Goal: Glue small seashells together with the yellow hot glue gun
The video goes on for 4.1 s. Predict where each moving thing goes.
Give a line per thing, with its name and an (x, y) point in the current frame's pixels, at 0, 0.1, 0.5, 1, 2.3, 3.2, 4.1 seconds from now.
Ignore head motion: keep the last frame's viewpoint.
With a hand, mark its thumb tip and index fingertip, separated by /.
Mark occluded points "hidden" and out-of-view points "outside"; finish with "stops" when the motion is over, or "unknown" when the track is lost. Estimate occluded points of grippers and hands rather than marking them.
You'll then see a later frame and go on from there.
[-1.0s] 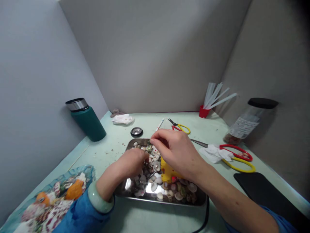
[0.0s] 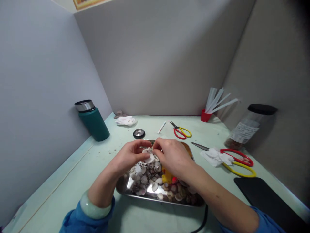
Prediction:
yellow hot glue gun: (168, 175) (168, 175) (168, 175) (168, 175) (168, 175) (180, 151) (161, 162)
flat white seashell: (148, 156) (147, 157) (146, 161) (143, 159) (143, 158) (141, 156) (140, 153)
small silver metal clip: hidden hidden (148, 155) (147, 153) (146, 150) (146, 147) (143, 143)
left hand: (151, 154)/(153, 147) (148, 156)/(150, 151) (147, 158)/(148, 156) (150, 154)/(146, 156) (148, 152)/(149, 152) (143, 147)/(147, 147) (141, 144)/(142, 147)
right hand: (156, 149)/(155, 151) (155, 151)/(155, 154) (154, 153)/(155, 158) (153, 153)/(154, 158) (157, 145)/(158, 152) (176, 168)/(175, 154) (163, 168)/(158, 160)

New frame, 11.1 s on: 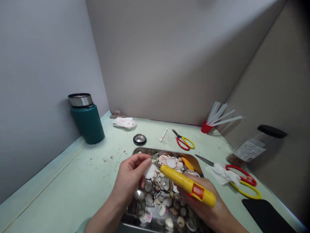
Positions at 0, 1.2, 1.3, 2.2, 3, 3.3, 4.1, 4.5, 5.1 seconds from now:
yellow hot glue gun: (186, 184) (188, 183) (188, 182) (187, 183) (189, 179) (189, 180) (190, 179) (193, 178) (188, 180)
right hand: (181, 188)/(182, 194) (182, 189)/(181, 193) (183, 189)/(181, 191) (183, 190)/(180, 192) (185, 186)/(181, 186) (184, 186)/(179, 184) (185, 185)/(180, 182) stops

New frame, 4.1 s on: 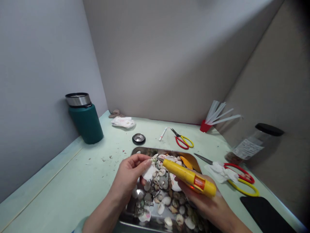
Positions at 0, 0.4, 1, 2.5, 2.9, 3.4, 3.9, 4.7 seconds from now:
yellow hot glue gun: (188, 177) (191, 177) (187, 179) (186, 181) (185, 181) (187, 180) (186, 182) (185, 183)
right hand: (183, 184)/(178, 180) (183, 183)/(178, 179) (182, 186)/(178, 179) (179, 185)/(183, 193) (178, 184)/(182, 192) (180, 184)/(180, 188) stops

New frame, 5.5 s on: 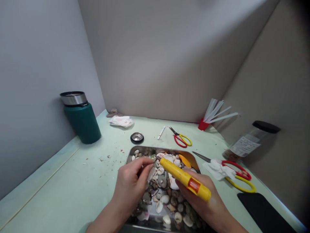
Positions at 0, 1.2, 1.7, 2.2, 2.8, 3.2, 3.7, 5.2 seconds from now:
yellow hot glue gun: (184, 179) (182, 188) stops
right hand: (180, 183)/(180, 188) (181, 193)/(176, 186) (180, 194)/(176, 186) (180, 196)/(174, 184) (181, 193)/(175, 183) (181, 191)/(175, 180) (181, 194)/(175, 181) (180, 196)/(175, 186)

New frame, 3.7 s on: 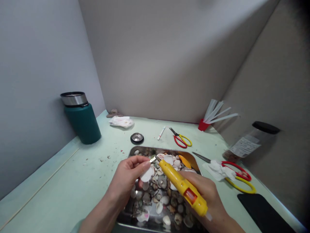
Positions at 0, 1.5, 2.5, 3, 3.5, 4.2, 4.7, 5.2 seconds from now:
yellow hot glue gun: (183, 187) (182, 189) (183, 188) (182, 192) (182, 185) (181, 190) (180, 193) (178, 178)
right hand: (181, 194)/(174, 181) (180, 196)/(175, 186) (181, 193)/(175, 182) (179, 197)/(174, 185) (181, 188)/(175, 183) (181, 193)/(175, 187) (178, 197)/(174, 186) (195, 190)/(182, 174)

